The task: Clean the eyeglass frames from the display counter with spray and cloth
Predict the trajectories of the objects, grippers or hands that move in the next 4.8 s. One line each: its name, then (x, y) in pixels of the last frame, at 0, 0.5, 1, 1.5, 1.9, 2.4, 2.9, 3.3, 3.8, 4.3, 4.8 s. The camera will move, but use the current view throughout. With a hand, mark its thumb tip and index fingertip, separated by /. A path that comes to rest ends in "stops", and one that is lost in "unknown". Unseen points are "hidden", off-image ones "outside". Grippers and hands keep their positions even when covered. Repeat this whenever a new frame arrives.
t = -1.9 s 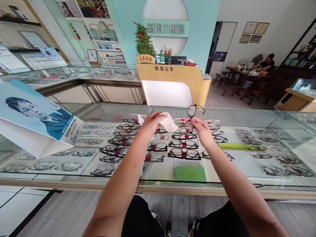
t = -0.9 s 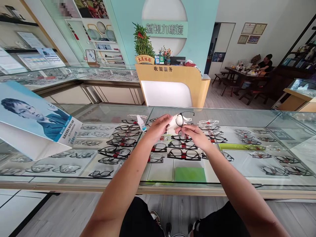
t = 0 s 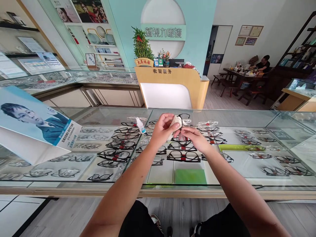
black round eyeglasses: (181, 128) (181, 128) (178, 128) (180, 135) (180, 134) (178, 127) (179, 128) (179, 130) stops
white cleaning cloth: (176, 124) (177, 125) (178, 122) (185, 130) (186, 130) (176, 121) (178, 123) (178, 124) (178, 126) (179, 124) (177, 127)
left hand: (182, 124)/(174, 118) (183, 123)/(179, 125) (179, 122)/(177, 123) (185, 129)/(183, 128) (185, 129)/(183, 128) (178, 121)/(174, 121) (181, 125)/(180, 123) (184, 126)/(179, 127) (177, 123)/(178, 127) (186, 129)/(180, 127) (177, 122)/(177, 127)
right hand: (179, 131)/(177, 139) (179, 131)/(178, 140) (180, 128)/(183, 135) (192, 119)/(193, 123) (189, 121)/(191, 126) (184, 128)/(183, 132) (180, 129)/(178, 135) (179, 133)/(176, 136) (183, 130)/(181, 136) (180, 133)/(178, 138) (183, 129)/(181, 135)

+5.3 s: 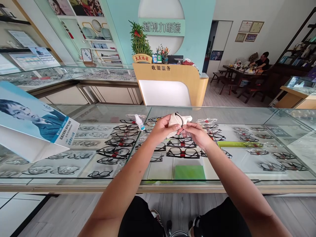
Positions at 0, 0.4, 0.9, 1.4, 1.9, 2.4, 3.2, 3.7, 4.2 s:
black round eyeglasses: (181, 128) (181, 128) (181, 127) (181, 127) (180, 128) (183, 123) (186, 119) stops
white cleaning cloth: (178, 122) (178, 121) (178, 121) (178, 122) (178, 123) (175, 122) (180, 129) stops
left hand: (184, 126)/(180, 123) (185, 127)/(180, 123) (185, 125)/(180, 124) (184, 123)/(179, 124) (179, 119)/(174, 126) (172, 114)/(174, 120) (182, 121)/(184, 128) (183, 120)/(182, 127) (183, 121)/(181, 128)
right hand: (181, 126)/(179, 131) (180, 128)/(177, 132) (180, 129)/(178, 135) (179, 130)/(178, 135) (178, 131)/(177, 136) (185, 122)/(184, 127) (188, 120)/(186, 123) (185, 122)/(180, 123) (185, 122)/(178, 123)

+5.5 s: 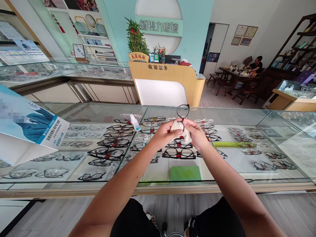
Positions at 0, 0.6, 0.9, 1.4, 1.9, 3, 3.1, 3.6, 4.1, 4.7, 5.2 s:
black round eyeglasses: (183, 118) (183, 119) (182, 120) (183, 118) (183, 120) (193, 113) (193, 114) (183, 122) (182, 125) (174, 115) (175, 116)
white cleaning cloth: (180, 130) (181, 132) (178, 133) (180, 129) (180, 133) (163, 124) (163, 125) (169, 129) (167, 129) (155, 123) (156, 124)
left hand: (184, 131)/(183, 125) (185, 129)/(183, 124) (181, 122)/(179, 125) (185, 131)/(183, 128) (179, 123)/(181, 127) (169, 114)/(164, 118) (171, 117)/(164, 121) (181, 130)/(173, 109) (181, 130)/(175, 114) (172, 120)/(158, 107) (171, 120)/(159, 107)
right hand: (183, 121)/(178, 123) (182, 122)/(176, 123) (180, 124)/(176, 128) (184, 120)/(179, 123) (182, 122)/(177, 124) (195, 112)/(191, 117) (194, 113)/(190, 118) (187, 121)/(185, 129) (186, 124)/(185, 133) (182, 124)/(190, 113) (183, 124)/(189, 113)

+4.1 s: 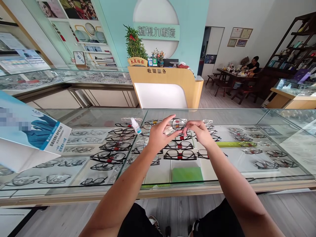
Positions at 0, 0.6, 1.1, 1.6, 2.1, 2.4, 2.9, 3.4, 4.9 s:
black round eyeglasses: (182, 126) (174, 117) (175, 118) (178, 81) (189, 79) (192, 79) (192, 79) (191, 80) (186, 83)
white cleaning cloth: (168, 130) (156, 126) (156, 126) (142, 96) (154, 92) (158, 92) (158, 92) (158, 92) (164, 96)
left hand: (181, 131)/(175, 116) (172, 122)/(158, 110) (171, 122)/(159, 110) (174, 97)/(148, 72) (183, 88)/(162, 65) (185, 90)/(167, 69) (186, 90)/(166, 70) (186, 91)/(167, 71) (180, 90)/(169, 79)
right hand: (185, 126)/(185, 134) (182, 126)/(189, 114) (182, 125)/(188, 114) (191, 100)/(199, 73) (198, 94)/(207, 67) (200, 94)/(209, 71) (200, 94)/(208, 71) (200, 94)/(206, 69) (192, 86)/(188, 85)

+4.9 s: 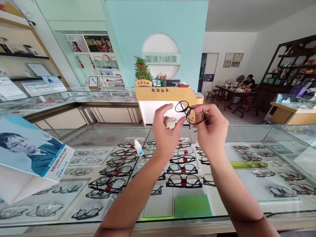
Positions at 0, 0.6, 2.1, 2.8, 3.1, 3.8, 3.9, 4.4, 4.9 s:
black round eyeglasses: (190, 111) (194, 116) (184, 111) (184, 110) (182, 107) (182, 105) (183, 106) (185, 106) (177, 102)
white cleaning cloth: (170, 122) (162, 124) (146, 125) (146, 130) (148, 122) (151, 122) (152, 124) (156, 126) (148, 118)
left hand: (185, 117)/(174, 107) (189, 127)/(176, 104) (177, 121)/(153, 99) (178, 122)/(153, 102) (174, 116)/(155, 97) (173, 115)/(154, 95) (175, 116)/(154, 95) (177, 116)/(156, 98) (167, 112)/(152, 93)
right hand: (195, 114)/(192, 113) (202, 112)/(203, 112) (198, 127)/(208, 104) (195, 123)/(203, 99) (197, 122)/(204, 100) (195, 120)/(200, 97) (194, 120)/(200, 97) (194, 117)/(201, 95) (196, 117)/(202, 96)

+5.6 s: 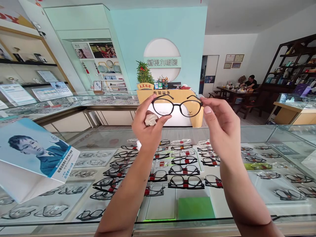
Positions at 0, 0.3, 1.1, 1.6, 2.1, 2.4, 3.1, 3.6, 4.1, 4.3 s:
black round eyeglasses: (177, 107) (179, 107) (183, 108) (187, 115) (188, 123) (191, 118) (189, 112) (228, 147) (226, 159) (225, 160)
white cleaning cloth: (151, 120) (155, 119) (161, 117) (165, 120) (165, 122) (160, 120) (171, 121) (218, 145) (221, 161) (220, 163)
left hand: (170, 111)/(153, 97) (174, 113)/(158, 97) (179, 114)/(168, 99) (181, 119)/(173, 104) (185, 127)/(177, 107) (178, 115)/(169, 107) (189, 117)/(185, 119) (220, 151)/(217, 154) (218, 167)/(217, 169) (217, 168)/(216, 170)
right hand: (205, 109)/(200, 103) (206, 108)/(202, 105) (204, 106)/(203, 106) (196, 114)/(193, 111) (188, 123)/(188, 125) (190, 118)/(190, 120) (195, 124)/(192, 129) (240, 131)/(245, 136) (232, 134)/(237, 137) (231, 136)/(236, 138)

